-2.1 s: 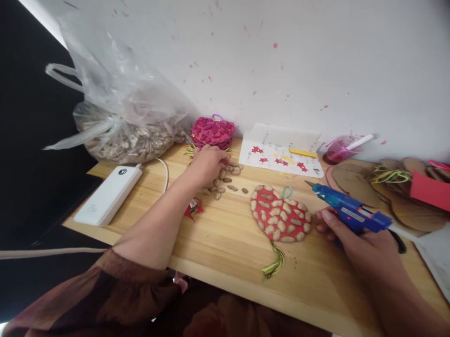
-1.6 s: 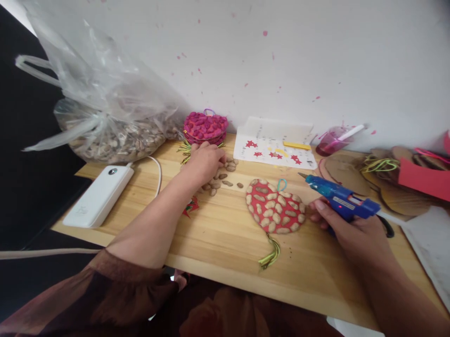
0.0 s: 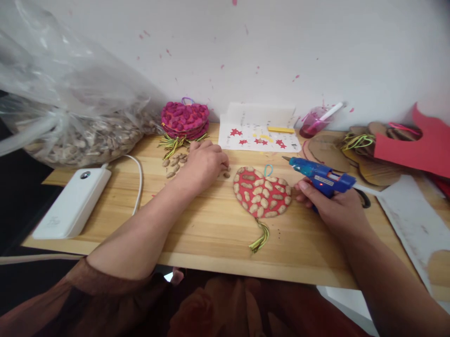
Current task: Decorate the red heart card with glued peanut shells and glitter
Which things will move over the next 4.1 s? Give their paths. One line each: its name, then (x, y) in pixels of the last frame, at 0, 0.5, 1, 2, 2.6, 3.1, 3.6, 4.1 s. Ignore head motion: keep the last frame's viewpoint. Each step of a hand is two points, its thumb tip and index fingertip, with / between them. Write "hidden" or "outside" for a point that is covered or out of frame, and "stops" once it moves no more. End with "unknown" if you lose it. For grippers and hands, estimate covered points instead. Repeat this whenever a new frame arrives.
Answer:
blue hot glue gun: (321, 178) (321, 178) (321, 178) (424, 221) (437, 234) (431, 235) (441, 243) (441, 243)
black scissors: (364, 198) (364, 198) (364, 198) (364, 198) (364, 198) (364, 198) (338, 199) (330, 192)
left hand: (225, 164)/(224, 170) (224, 164)/(224, 168) (224, 165)/(224, 169) (222, 165)/(222, 168) (221, 165)/(222, 166) (221, 166)/(220, 167) (216, 159)/(222, 161) (221, 165)/(223, 164)
right hand: (298, 182)/(299, 186) (299, 182)/(300, 186) (298, 183)/(300, 185) (393, 223)/(414, 213) (448, 258)/(436, 222) (446, 262)/(437, 224) (352, 212)/(349, 195) (338, 198)/(339, 180)

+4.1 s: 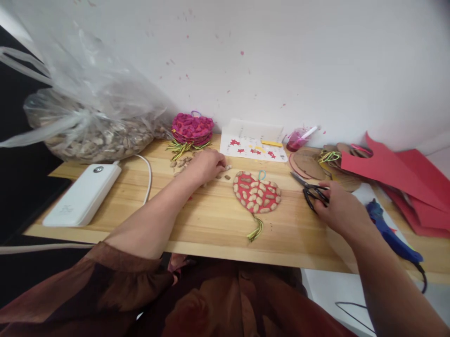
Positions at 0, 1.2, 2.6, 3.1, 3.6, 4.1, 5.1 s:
black scissors: (309, 191) (260, 152) (277, 147) (270, 148) (260, 156) stops
peanut shell piece: (228, 168) (244, 161) (252, 158) (247, 154) (238, 144) stops
left hand: (222, 168)/(224, 168) (246, 164)/(242, 163) (252, 160)/(246, 159) (245, 154)/(239, 154) (240, 145)/(233, 145) (241, 145)/(232, 144) (240, 146)/(235, 141)
right hand: (317, 200)/(317, 185) (242, 167)/(249, 161) (249, 160)/(255, 162) (251, 168)/(268, 167) (252, 171)/(265, 172) (251, 172)/(266, 176) (247, 178)/(264, 178)

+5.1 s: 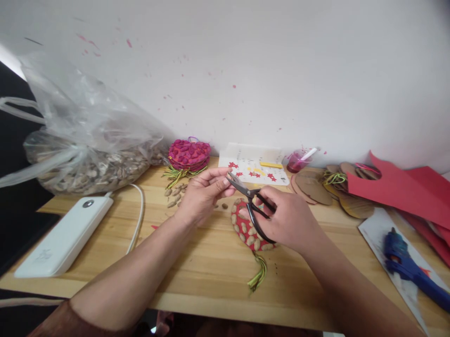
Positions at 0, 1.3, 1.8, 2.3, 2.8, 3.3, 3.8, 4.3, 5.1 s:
black scissors: (253, 198) (253, 201) (253, 201) (252, 200) (251, 200) (252, 199) (252, 200) (261, 191) (300, 210)
peanut shell piece: (231, 177) (232, 177) (232, 176) (230, 176) (230, 176) (231, 177) (231, 179) (232, 177) (221, 187)
left hand: (234, 180)/(230, 172) (234, 179)/(230, 173) (234, 180)/(230, 173) (233, 180)/(230, 173) (233, 179)/(229, 174) (233, 180)/(229, 176) (232, 183)/(230, 178) (232, 182)/(231, 174) (218, 185)/(222, 185)
right hand: (245, 211)/(264, 211) (246, 213)/(264, 213) (246, 213)/(268, 215) (246, 209)/(267, 214) (244, 208)/(264, 213) (245, 205)/(263, 211) (248, 205)/(261, 209) (254, 195)/(273, 204) (301, 216)/(311, 223)

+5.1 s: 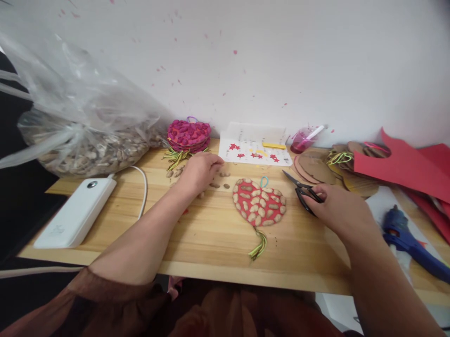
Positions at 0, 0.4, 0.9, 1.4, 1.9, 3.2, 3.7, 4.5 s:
left hand: (219, 166)/(224, 166) (225, 172)/(227, 175) (224, 168)/(227, 169) (233, 179)/(232, 181) (244, 196)/(244, 197) (221, 178)/(223, 180) (244, 195)/(244, 197) (242, 183)/(235, 186)
right hand: (302, 195)/(313, 201) (303, 194)/(310, 199) (302, 192)/(308, 193) stops

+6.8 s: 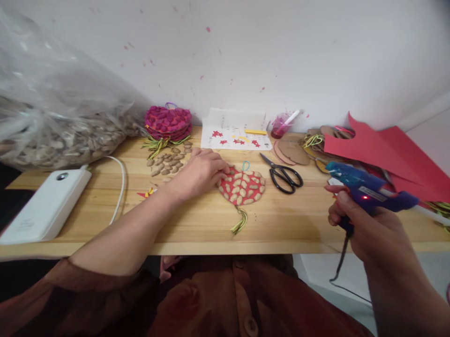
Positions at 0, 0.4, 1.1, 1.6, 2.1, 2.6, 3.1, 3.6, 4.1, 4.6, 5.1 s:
blue hot glue gun: (367, 190) (342, 182) (317, 189) (312, 194) (312, 193) (313, 194) (315, 193) (316, 195) (320, 197) (359, 232) (365, 263)
red heart card with peanut shells and tassel: (241, 186) (242, 185) (244, 193) stops
peanut shell piece: hidden hidden hidden hidden hidden hidden hidden (231, 174) (234, 177) (260, 196) (259, 215)
left hand: (225, 173)/(225, 175) (224, 181)/(220, 174) (221, 187)/(224, 167) (229, 181)/(227, 178) (230, 180)/(227, 177) (231, 181)/(228, 178) (231, 180)/(227, 178) (230, 178)/(228, 178) (233, 179)/(230, 176) (263, 201)/(247, 212) (264, 221)/(251, 230)
right hand: (335, 189)/(330, 189) (322, 181)/(312, 182) (302, 191)/(285, 193) (302, 199)/(285, 202) (299, 200)/(286, 202) (300, 200)/(287, 203) (301, 200)/(288, 203) (303, 202)/(287, 204) (305, 202)/(288, 205) (338, 236)/(304, 239) (339, 261)/(300, 262)

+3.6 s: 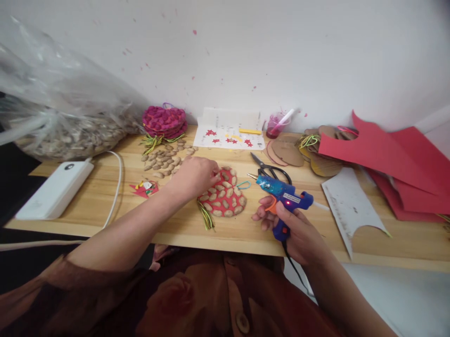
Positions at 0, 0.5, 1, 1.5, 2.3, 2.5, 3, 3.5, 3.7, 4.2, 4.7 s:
blue hot glue gun: (284, 196) (286, 197) (293, 222) (288, 241) (287, 246) (288, 247) (290, 250) (292, 253) (292, 251) (292, 251) (293, 256)
peanut shell piece: (217, 172) (219, 175) (224, 192) (215, 210) (214, 214) (214, 215) (214, 216) (214, 217) (213, 217) (214, 218) (215, 221)
left hand: (216, 176)/(215, 176) (217, 177)/(217, 174) (221, 197)/(215, 207) (213, 215)/(211, 224) (209, 220)/(211, 233) (209, 221)/(208, 235) (209, 221)/(206, 238) (208, 225)/(204, 232) stops
right hand: (276, 202)/(264, 204) (278, 203)/(265, 205) (290, 236)/(265, 238) (282, 261)/(256, 260) (278, 267)/(255, 263) (280, 266)/(254, 261) (282, 272)/(258, 263) (283, 273)/(257, 262) (283, 272)/(259, 262) (281, 272)/(260, 264) (280, 272)/(263, 274)

